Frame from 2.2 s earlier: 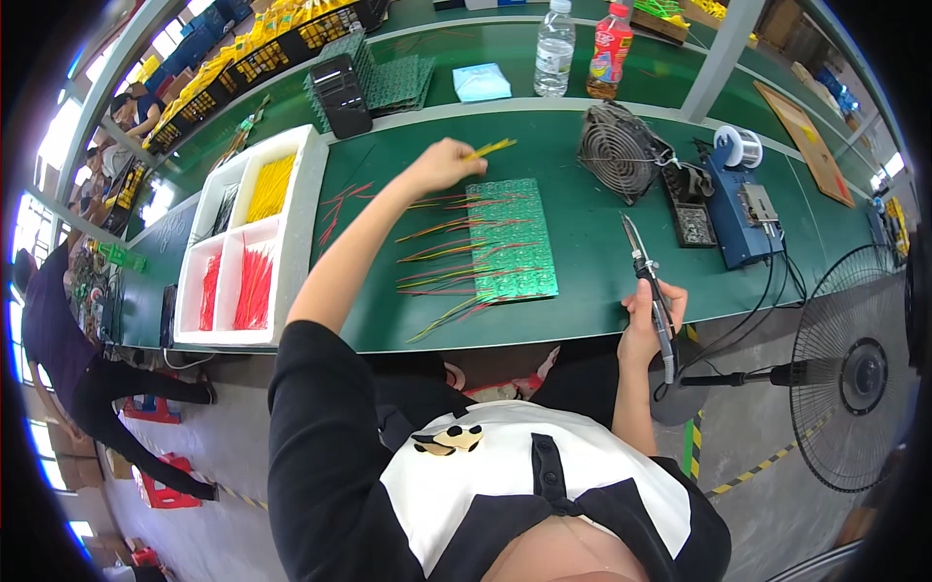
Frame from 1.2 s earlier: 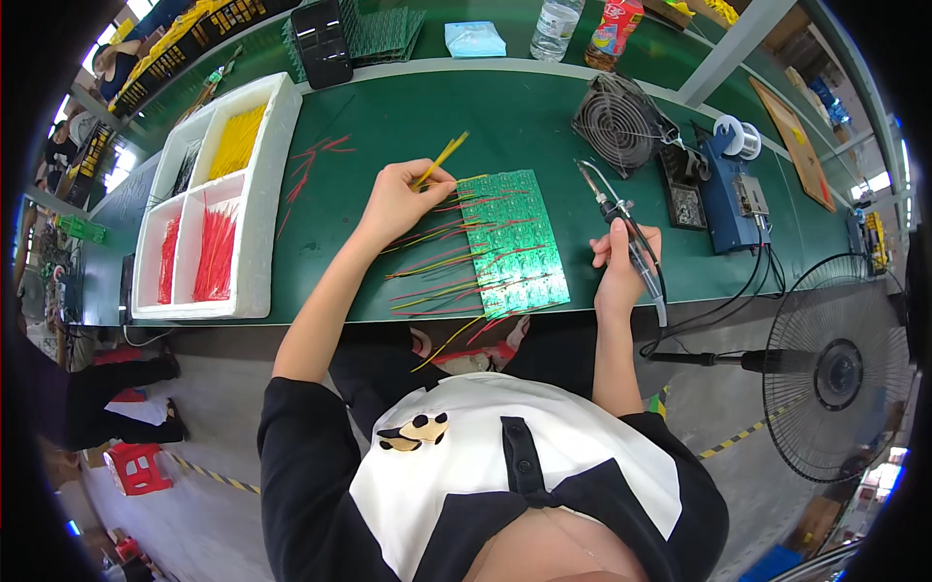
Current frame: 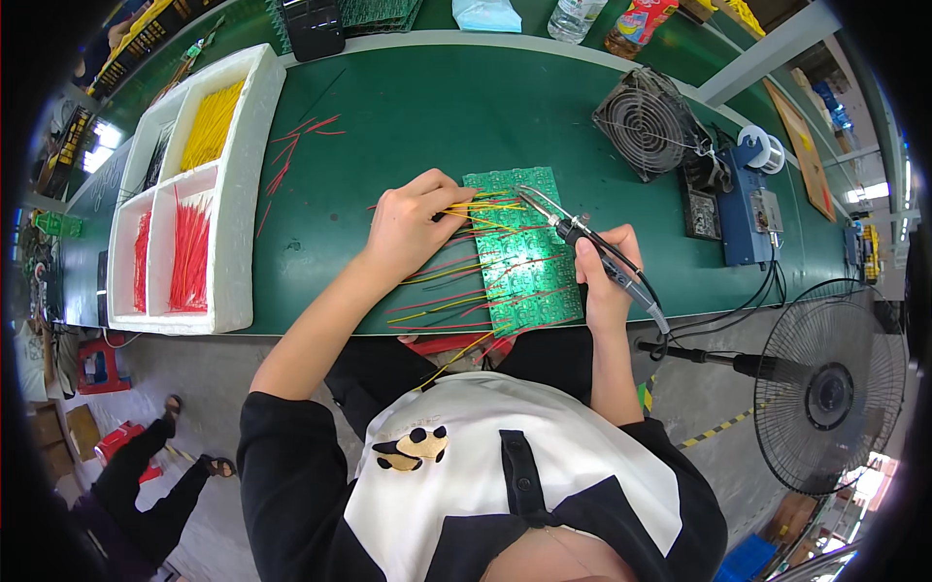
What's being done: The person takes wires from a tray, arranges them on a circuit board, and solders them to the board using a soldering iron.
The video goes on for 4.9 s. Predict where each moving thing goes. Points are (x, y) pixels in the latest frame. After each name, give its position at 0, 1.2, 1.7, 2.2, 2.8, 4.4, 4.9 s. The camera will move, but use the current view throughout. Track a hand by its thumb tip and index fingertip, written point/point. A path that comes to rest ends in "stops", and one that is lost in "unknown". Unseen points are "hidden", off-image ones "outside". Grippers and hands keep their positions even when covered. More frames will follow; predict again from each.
soldering iron: (585, 244) (648, 255) (638, 277) (642, 268) (653, 267) (596, 238) (598, 239)
bunch of yellow wires: (475, 208) (482, 187) (510, 340) (505, 298) (483, 225) (469, 171) (467, 172)
green circuit board with wires: (523, 249) (523, 249) (523, 249) (518, 233) (524, 201) stops
left hand: (460, 208)/(469, 193) (452, 191)/(466, 174) (498, 352)/(487, 324) (493, 321)/(488, 293) (477, 245)/(467, 225) (455, 177)/(461, 166) (454, 180)/(461, 165)
right hand: (580, 240)/(594, 246) (642, 247)/(647, 254) (626, 251)/(634, 259) (633, 246)/(637, 254) (650, 254)/(654, 263) (579, 227)/(588, 233) (582, 230)/(591, 234)

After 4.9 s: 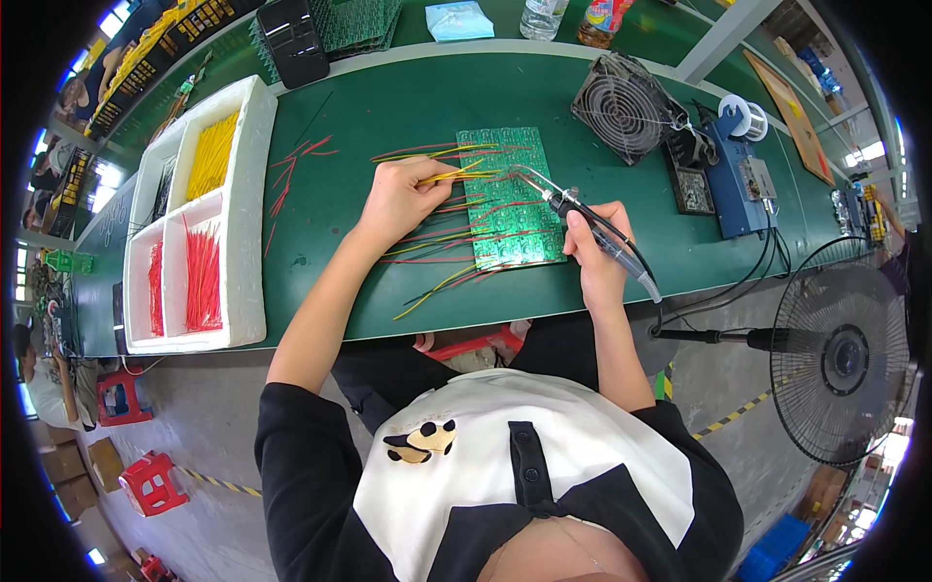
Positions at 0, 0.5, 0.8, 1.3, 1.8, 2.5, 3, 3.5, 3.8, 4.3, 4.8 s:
soldering iron: (588, 223) (657, 241) (634, 244) (636, 248) (648, 251) (625, 245) (592, 252) (593, 250) (593, 249) (646, 251) (652, 262)
bunch of yellow wires: (457, 173) (466, 171) (440, 176) (390, 142) (443, 175) (466, 186) (466, 193) (467, 194) (466, 195) (468, 199) (509, 293)
left hand: (446, 182)/(451, 168) (453, 177)/(459, 161) (435, 177)/(437, 170) (386, 149)/(386, 145) (438, 190)/(433, 191) (463, 196)/(461, 187) (458, 200)/(460, 190) (459, 202)/(461, 192) (458, 201)/(460, 191) (459, 202)/(460, 194) (477, 289)/(492, 274)
right hand: (572, 215)/(582, 219) (648, 231)/(651, 237) (621, 232)/(627, 238) (623, 232)/(628, 238) (637, 238)/(643, 245) (613, 238)/(621, 242) (576, 245)/(589, 244) unknown

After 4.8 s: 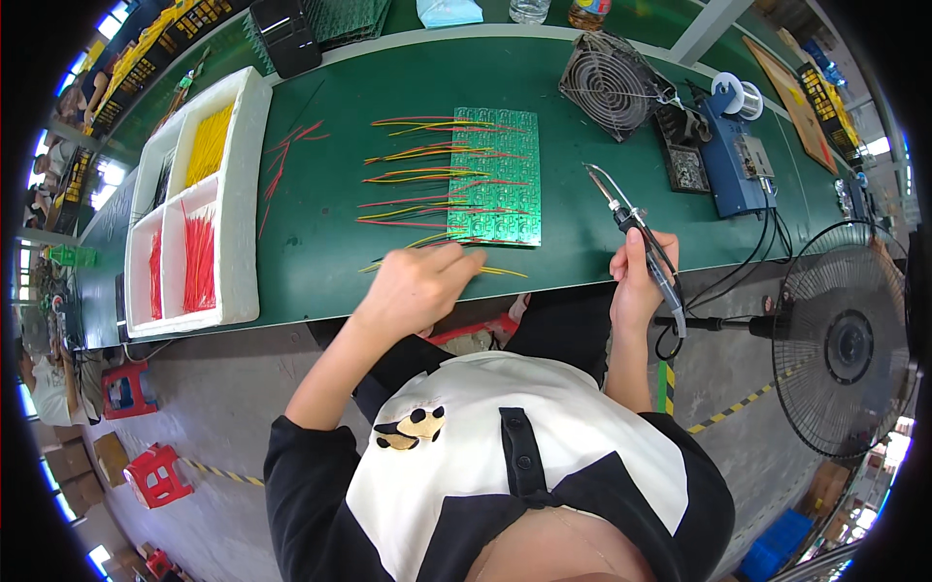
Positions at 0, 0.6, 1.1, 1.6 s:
soldering iron: (641, 239) (634, 231) (614, 230) (591, 239)
bunch of yellow wires: (492, 271) (503, 232) (472, 182) (470, 198)
left hand: (460, 267)/(474, 252) (480, 240)/(482, 214) (455, 189)/(458, 180) (446, 203)/(452, 194)
right hand: (633, 229)/(641, 238) (626, 222)/(634, 229) (603, 221)/(612, 226) (580, 229)/(590, 236)

